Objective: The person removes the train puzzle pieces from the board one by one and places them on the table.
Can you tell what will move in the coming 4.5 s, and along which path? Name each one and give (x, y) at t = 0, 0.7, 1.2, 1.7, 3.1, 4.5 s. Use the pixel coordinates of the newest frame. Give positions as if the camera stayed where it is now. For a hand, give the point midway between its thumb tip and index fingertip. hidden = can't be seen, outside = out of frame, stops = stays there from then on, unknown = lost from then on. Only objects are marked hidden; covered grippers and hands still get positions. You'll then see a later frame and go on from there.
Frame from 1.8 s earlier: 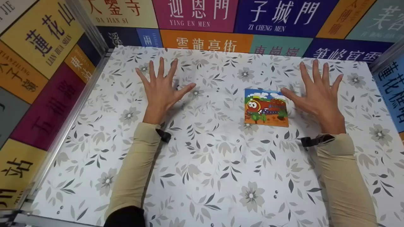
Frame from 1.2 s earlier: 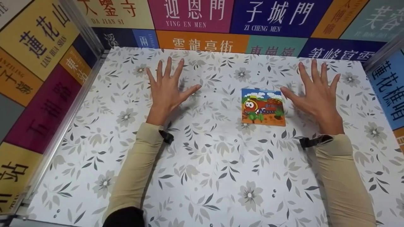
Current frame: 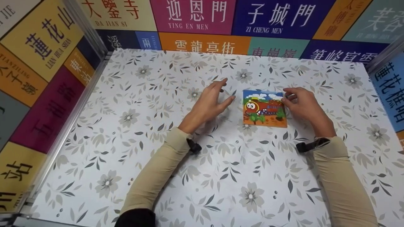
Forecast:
left hand: (235, 85) (267, 102) (272, 98) stops

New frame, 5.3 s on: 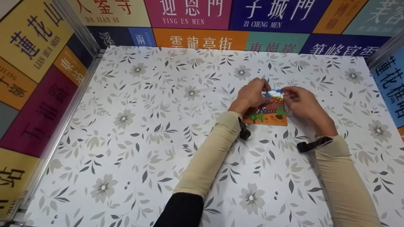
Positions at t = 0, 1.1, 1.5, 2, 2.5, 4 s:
puzzle piece with white cloud and red train roof: (276, 95) (276, 93) (277, 94) (277, 94) (278, 95) (260, 94)
left hand: (274, 93) (276, 92) (278, 92) (278, 95) (279, 96) (265, 92)

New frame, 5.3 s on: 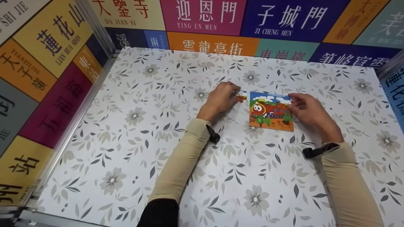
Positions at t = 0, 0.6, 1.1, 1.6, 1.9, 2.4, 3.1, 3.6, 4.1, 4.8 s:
left hand: (244, 92) (247, 89) (266, 96) (270, 96) (271, 97) (272, 100) (272, 100) (273, 99) (275, 97) (270, 105)

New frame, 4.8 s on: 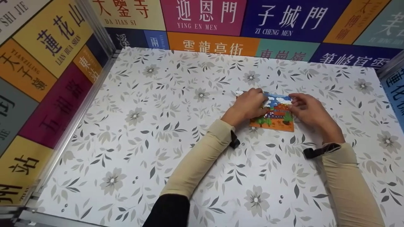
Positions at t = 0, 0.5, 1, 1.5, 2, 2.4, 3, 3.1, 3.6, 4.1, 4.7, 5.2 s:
puzzle piece with blue sky between clouds: (270, 101) (266, 99) (240, 95) (227, 93) stops
left hand: (270, 105) (264, 100) (242, 94) (228, 91) (230, 93) (231, 93) (246, 88) (249, 90) (261, 100) stops

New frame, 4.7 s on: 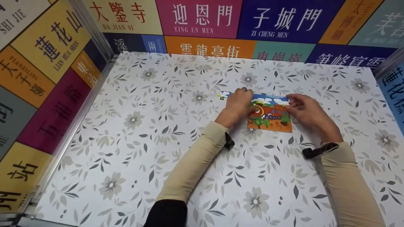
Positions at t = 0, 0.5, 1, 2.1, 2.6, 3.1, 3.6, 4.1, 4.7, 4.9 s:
puzzle piece with blue corner and train chimney: (256, 99) (255, 99) (256, 99) (258, 97) (252, 95) (236, 92) (220, 91) (213, 94) stops
left hand: (258, 102) (258, 100) (261, 97) (262, 95) (254, 91) (238, 90) (221, 89) (214, 90) stops

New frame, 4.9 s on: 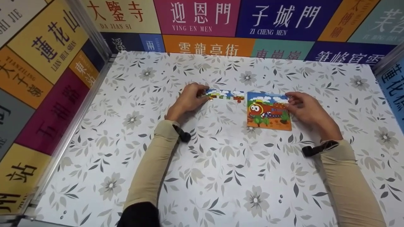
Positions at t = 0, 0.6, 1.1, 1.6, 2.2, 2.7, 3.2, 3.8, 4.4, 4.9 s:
left hand: (213, 91) (228, 89) (265, 104) (281, 109) (283, 109) (284, 110) (282, 110) (282, 110) (284, 109) (280, 105)

